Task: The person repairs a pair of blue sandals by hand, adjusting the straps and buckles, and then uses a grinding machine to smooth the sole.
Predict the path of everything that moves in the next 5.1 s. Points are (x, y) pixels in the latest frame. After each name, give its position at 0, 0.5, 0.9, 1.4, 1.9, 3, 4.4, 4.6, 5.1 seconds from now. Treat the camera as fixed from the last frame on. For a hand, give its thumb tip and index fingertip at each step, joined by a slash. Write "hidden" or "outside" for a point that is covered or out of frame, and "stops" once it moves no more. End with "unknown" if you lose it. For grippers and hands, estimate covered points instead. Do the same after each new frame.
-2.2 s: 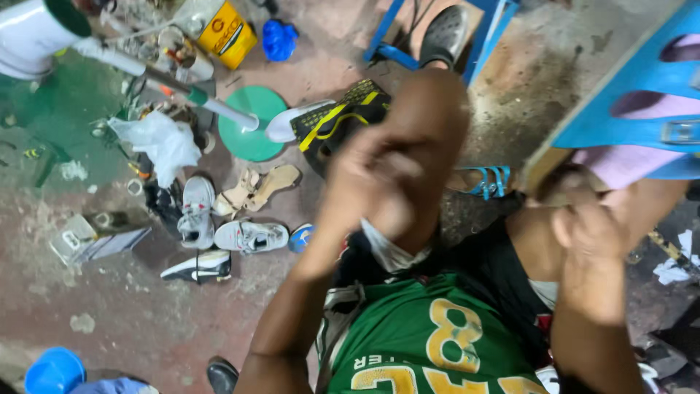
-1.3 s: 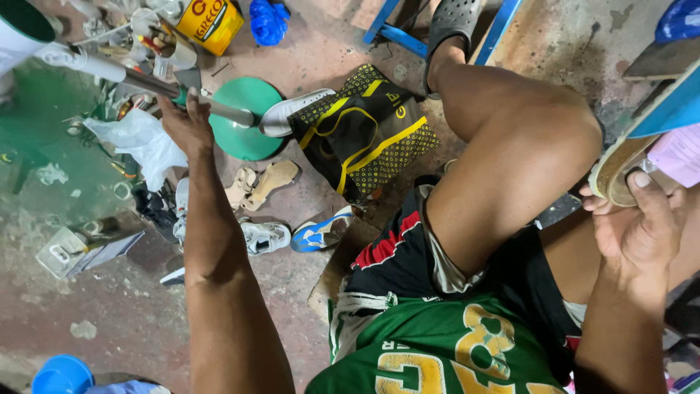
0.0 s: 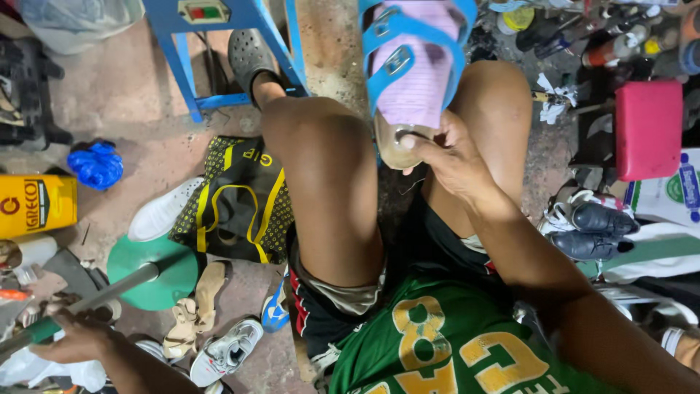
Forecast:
blue buckled sandal with pink slip: (413, 66) (418, 68) (445, 113) (519, 135) (506, 128) (524, 117) (504, 102) (497, 103) (497, 111)
green and white pedestal fan: (77, 310) (175, 262) stops
left hand: (26, 291)/(3, 314) (204, 185)/(200, 186) (452, 154)/(438, 143) (504, 163)/(488, 145) (496, 165)/(482, 145) (490, 168)/(483, 136) (492, 144)/(501, 114) (486, 146)/(493, 114) (487, 151)/(496, 122)
right hand: (407, 142)/(401, 129) (415, 148)/(406, 121) (442, 209)/(445, 183) (495, 213)/(495, 188) (490, 207)/(499, 184) (532, 144)/(546, 120) (517, 131)/(522, 123) (513, 133)/(519, 124) (510, 145)/(513, 136)

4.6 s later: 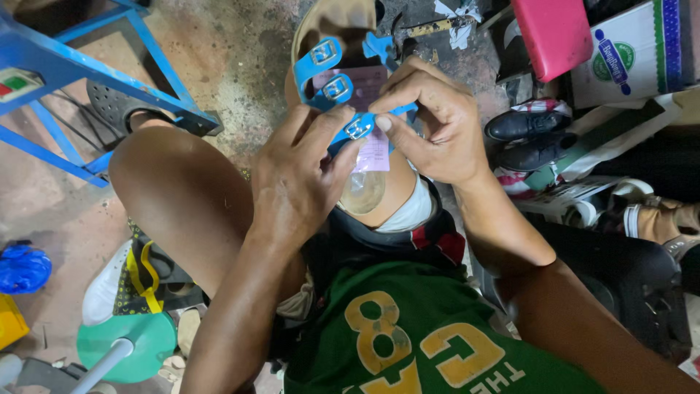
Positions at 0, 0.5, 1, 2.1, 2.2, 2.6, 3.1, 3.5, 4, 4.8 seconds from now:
blue buckled sandal with pink slip: (348, 96) (355, 102) (369, 101) stops
left hand: (359, 144)/(347, 111) (364, 146)/(356, 116) (371, 153)/(369, 122) (373, 153)/(374, 122) (373, 153)/(374, 121) (375, 153)/(374, 121) (377, 154)/(378, 126) (381, 155)/(374, 124) (378, 153)/(370, 124) (367, 143)/(359, 125)
right hand: (379, 120)/(380, 110) (386, 130)/(383, 122) (391, 141)/(395, 123) (407, 134)/(414, 122) (407, 135)/(413, 123) (402, 138)/(412, 124) (401, 141)/(411, 129) (393, 144)/(397, 126) (395, 143)/(395, 121) (371, 141)/(382, 129)

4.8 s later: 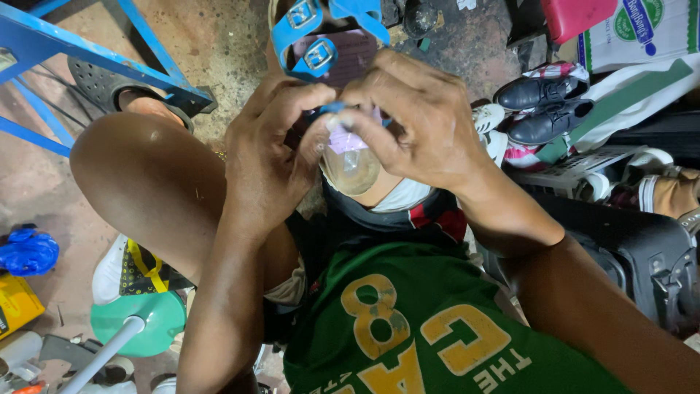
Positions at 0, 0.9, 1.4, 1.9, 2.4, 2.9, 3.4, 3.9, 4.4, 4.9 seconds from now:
blue buckled sandal with pink slip: (337, 66) (343, 67) (342, 66) (333, 68) (335, 72) (334, 76) (349, 99) stops
left hand: (334, 117)/(323, 95) (345, 110)/(332, 92) (342, 111)/(327, 90) (335, 117)/(320, 83) (324, 126)/(326, 101) (310, 131)/(323, 103) (348, 158)/(341, 110) (347, 155)/(350, 113) (360, 152)/(339, 95) (358, 153)/(346, 100)
right hand: (339, 114)/(353, 99) (371, 88)/(372, 97) (369, 94)/(367, 97) (350, 117)/(349, 104) (373, 111)/(375, 96) (376, 122)/(376, 102) (382, 139)/(383, 121) (380, 151)/(379, 120) (353, 153)/(359, 139) (362, 149)/(368, 137)

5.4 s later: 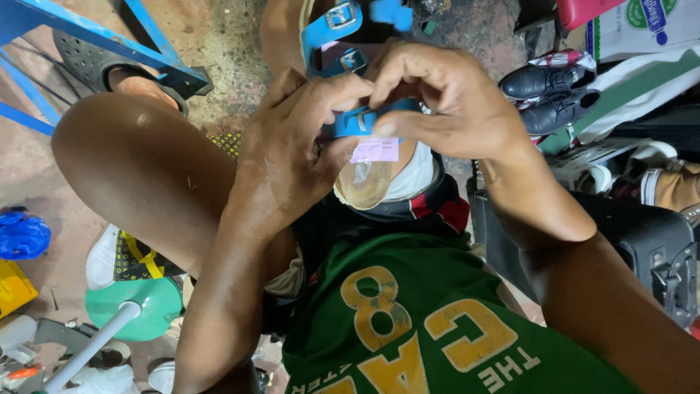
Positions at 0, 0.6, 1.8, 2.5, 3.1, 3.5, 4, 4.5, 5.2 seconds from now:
blue buckled sandal with pink slip: (359, 82) (367, 78) (363, 82) (353, 80) (351, 80) (349, 80) (346, 80) (350, 84) (348, 91)
left hand: (365, 142)/(360, 83) (355, 144)/(344, 77) (340, 101)/(318, 75) (343, 101)/(317, 68) (338, 102)/(315, 66) (337, 102)/(316, 69) (343, 98)/(315, 64) (346, 102)/(317, 72) (340, 117)/(321, 84)
right hand: (370, 132)/(381, 103) (398, 57)/outside (375, 83)/(370, 54) (376, 85)/(365, 55) (383, 86)/(374, 58) (378, 87)/(371, 59) (366, 86)/(363, 59) (359, 97)/(355, 66) (378, 101)/(370, 69)

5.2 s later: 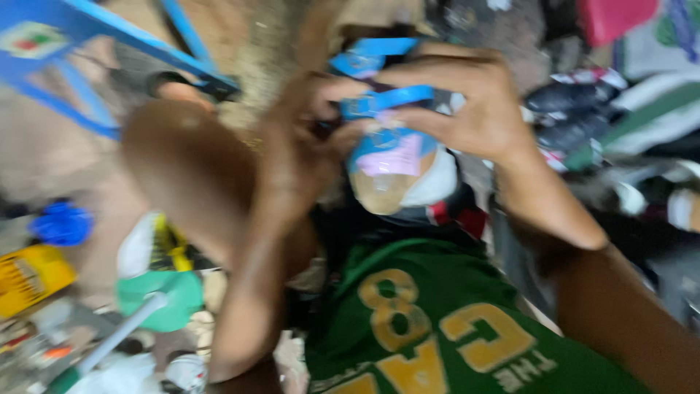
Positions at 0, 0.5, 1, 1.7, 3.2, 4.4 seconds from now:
blue buckled sandal with pink slip: (381, 107) (349, 105) (315, 103) (347, 79) (374, 87) (375, 87)
left hand: (372, 131)/(357, 101) (220, 88)/(178, 78) (312, 107)/(280, 60) (335, 111)/(323, 73) (343, 102)/(336, 61) (356, 80)/(348, 76)

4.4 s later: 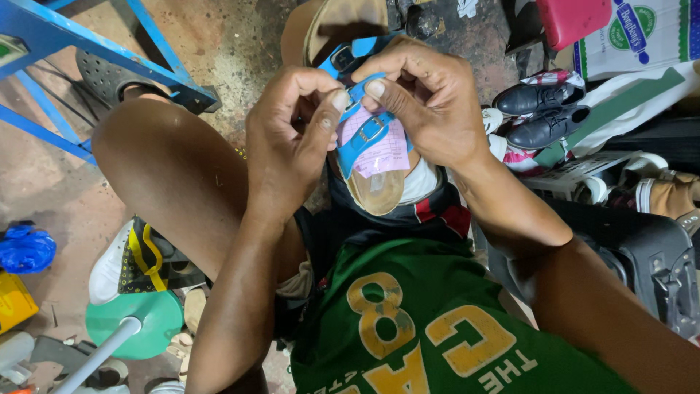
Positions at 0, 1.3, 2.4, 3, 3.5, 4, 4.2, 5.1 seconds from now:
left hand: (345, 98)/(337, 95) (344, 113)/(326, 86) (345, 138)/(329, 86) (355, 135)/(335, 80) (350, 136)/(334, 93) (347, 136)/(334, 91) (325, 127)/(318, 83) (329, 96)/(313, 62)
right hand: (369, 88)/(360, 81) (371, 102)/(355, 89) (357, 124)/(351, 106) (366, 115)/(370, 105) (361, 117)/(369, 100) (357, 126)/(362, 98) (356, 134)/(361, 101) (363, 77)/(359, 55)

